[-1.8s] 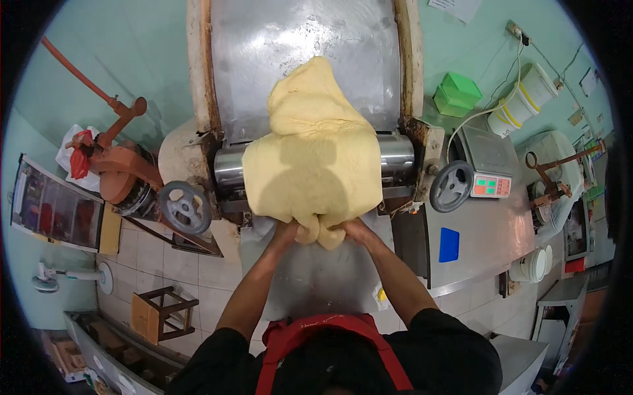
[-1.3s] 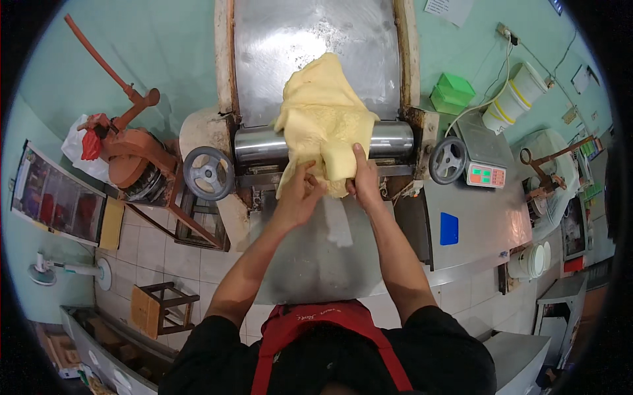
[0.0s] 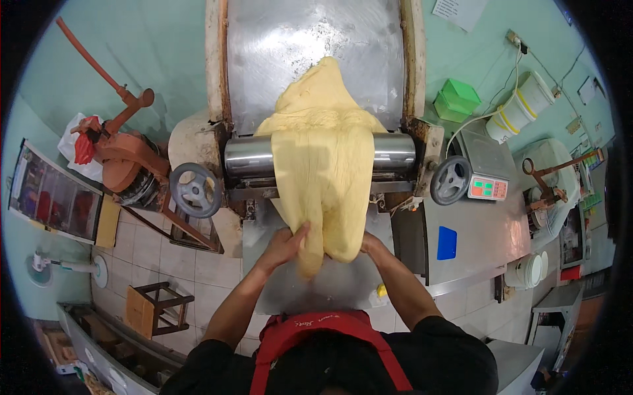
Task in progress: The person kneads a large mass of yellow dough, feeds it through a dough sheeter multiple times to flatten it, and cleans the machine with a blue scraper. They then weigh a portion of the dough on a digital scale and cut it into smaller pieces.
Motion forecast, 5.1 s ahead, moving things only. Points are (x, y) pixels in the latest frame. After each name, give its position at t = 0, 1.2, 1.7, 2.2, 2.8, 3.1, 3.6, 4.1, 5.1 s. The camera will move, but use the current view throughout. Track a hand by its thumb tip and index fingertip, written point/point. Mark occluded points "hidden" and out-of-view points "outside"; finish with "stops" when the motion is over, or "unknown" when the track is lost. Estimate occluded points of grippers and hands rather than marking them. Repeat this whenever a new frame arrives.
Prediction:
large mass of yellow dough: (321, 163) (311, 149) (316, 159) (317, 133) (320, 140) (322, 144) (323, 140) (320, 143) (301, 147)
left hand: (304, 220)/(306, 225) (285, 202)/(279, 193) (312, 213)/(302, 197) (334, 205)/(316, 172) (292, 204)/(282, 193) (313, 207)/(311, 203) (350, 213)/(320, 176) (339, 111)/(327, 96) (290, 202)/(285, 186)
right hand: (330, 234)/(326, 235) (347, 199)/(351, 191) (334, 229)/(320, 239) (345, 213)/(328, 235) (362, 195)/(365, 186) (330, 207)/(332, 199) (341, 182)/(324, 173) (322, 263)/(313, 267) (347, 197)/(348, 190)

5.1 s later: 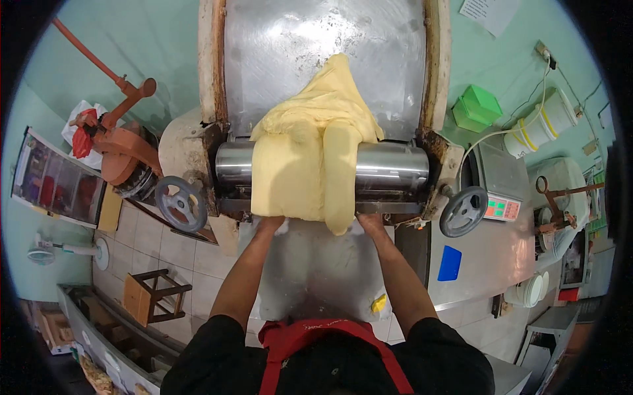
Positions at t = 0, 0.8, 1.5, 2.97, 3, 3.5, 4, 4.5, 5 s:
large mass of yellow dough: (313, 146) (340, 136) (339, 144) (339, 184) (339, 185) (330, 141) (335, 149) (327, 149) (320, 140)
left hand: (295, 203)/(291, 186) (356, 239)/(310, 192) (356, 105)/(334, 87) (301, 266)/(298, 255) (302, 266)/(299, 250) (366, 155)/(360, 119) (368, 137)/(360, 111) (306, 248)/(284, 226) (297, 201)/(292, 189)
right hand: (356, 204)/(358, 197) (362, 191)/(346, 181) (334, 297)/(333, 294) (342, 251)/(331, 245) (347, 241)/(332, 236) (358, 231)/(320, 233) (327, 292)/(322, 293) (367, 251)/(365, 253) (369, 208)/(379, 196)

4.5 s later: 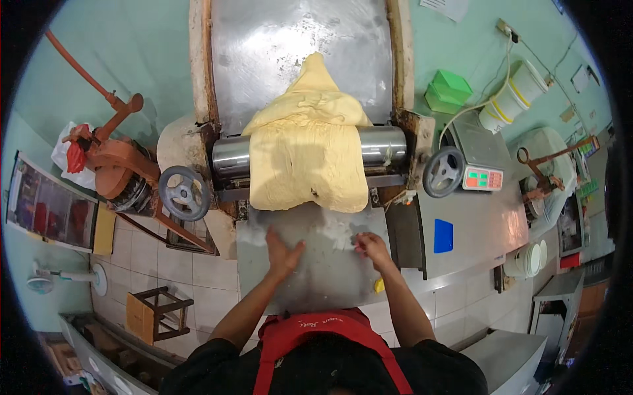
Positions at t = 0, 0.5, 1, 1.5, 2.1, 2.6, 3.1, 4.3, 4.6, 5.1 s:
large mass of yellow dough: (308, 143) (300, 137) (316, 155) (314, 126) (318, 141) (307, 147) (306, 150) (310, 143) (304, 137) (296, 146)
left hand: (300, 239)/(276, 221) (286, 198)/(279, 187) (313, 229)/(294, 225) (329, 146)/(297, 114) (330, 136)/(314, 106) (290, 211)/(277, 199) (310, 214)/(309, 208) (321, 109)/(303, 90) (314, 195)/(298, 164) (275, 200)/(267, 193)
right hand: (359, 234)/(357, 237) (354, 196)/(362, 183) (324, 220)/(312, 218) (340, 183)/(319, 173) (320, 278)/(318, 277) (360, 195)/(365, 187) (326, 215)/(320, 211) (322, 276)/(318, 276) (328, 262)/(327, 262) (343, 194)/(347, 185)

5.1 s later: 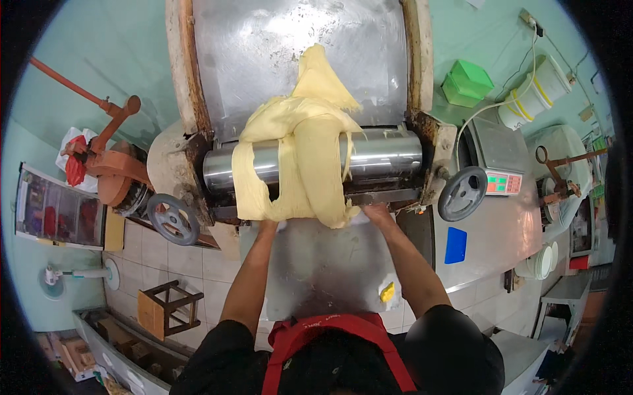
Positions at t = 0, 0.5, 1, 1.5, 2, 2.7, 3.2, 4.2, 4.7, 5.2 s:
large mass of yellow dough: (305, 143) (307, 168) (314, 126) (315, 144) (315, 143) (320, 165) (320, 149) (323, 158) (321, 164) (331, 155)
left hand: (282, 202)/(274, 195) (308, 237)/(303, 230) (332, 170)/(310, 140) (337, 97)/(323, 93) (313, 256)/(289, 232) (303, 236)/(302, 228) (351, 211)/(304, 172) (309, 283)/(297, 259) (294, 261)/(276, 242) (292, 199)/(286, 192)
right hand: (354, 198)/(358, 187) (328, 256)/(317, 252) (361, 182)/(326, 164) (351, 283)/(342, 283) (365, 237)/(362, 236) (323, 227)/(314, 221) (360, 160)/(334, 149) (305, 77)/(320, 77) (309, 220)/(314, 199) (392, 194)/(379, 194)

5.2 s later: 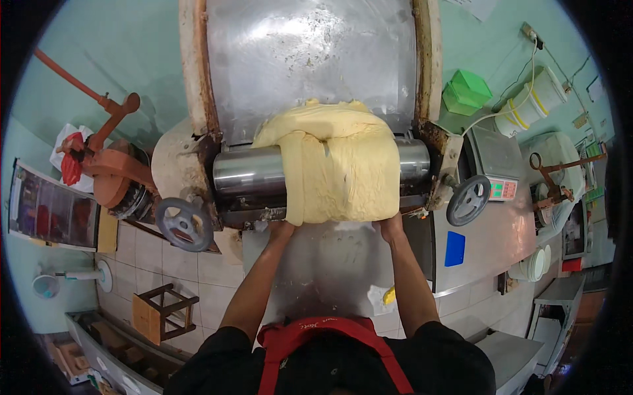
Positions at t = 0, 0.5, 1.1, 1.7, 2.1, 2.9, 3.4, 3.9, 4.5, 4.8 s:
large mass of yellow dough: (334, 160) (336, 162) (344, 167) (327, 215) (320, 218) (320, 307) (394, 315) (541, 227) (527, 231) (527, 231)
left hand: (294, 204)/(286, 197) (283, 216)/(278, 207) (289, 221)/(289, 211) (286, 209)/(292, 204) (290, 218)/(298, 215) (312, 318)/(315, 299) (415, 294)/(415, 281) (544, 252)/(544, 239) (407, 210)/(408, 210) (405, 209)/(409, 209)
right hand: (392, 198)/(379, 198) (386, 198)/(376, 193) (373, 192)/(355, 185) (368, 201)/(353, 195) (373, 201)/(349, 195) (344, 366)/(342, 335) (449, 346)/(463, 317) (555, 251)/(560, 247) (440, 257)/(464, 238) (440, 256)/(460, 238)

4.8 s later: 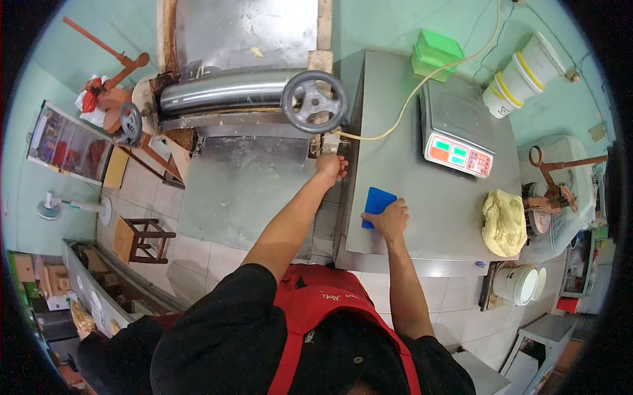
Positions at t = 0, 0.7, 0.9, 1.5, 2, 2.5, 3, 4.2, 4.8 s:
blue plastic scraper: (378, 206) (267, 220) (267, 211) (255, 129) (276, 174) (326, 183) (331, 180) (272, 80) (281, 74)
left hand: (336, 156)/(342, 158) (259, 207)/(267, 206) (244, 170)/(252, 164) (283, 81)/(283, 64) (291, 101)/(298, 91) (251, 182)/(254, 178) (231, 199)/(233, 193) (210, 210)/(212, 204) (213, 210)/(215, 205)
right hand: (368, 215)/(400, 203) (274, 220)/(283, 212) (274, 211)/(281, 203) (270, 147)/(270, 131) (283, 182)/(288, 178) (345, 161)/(336, 164) (349, 163)/(338, 163) (288, 86)/(291, 75) (296, 80)/(301, 71)

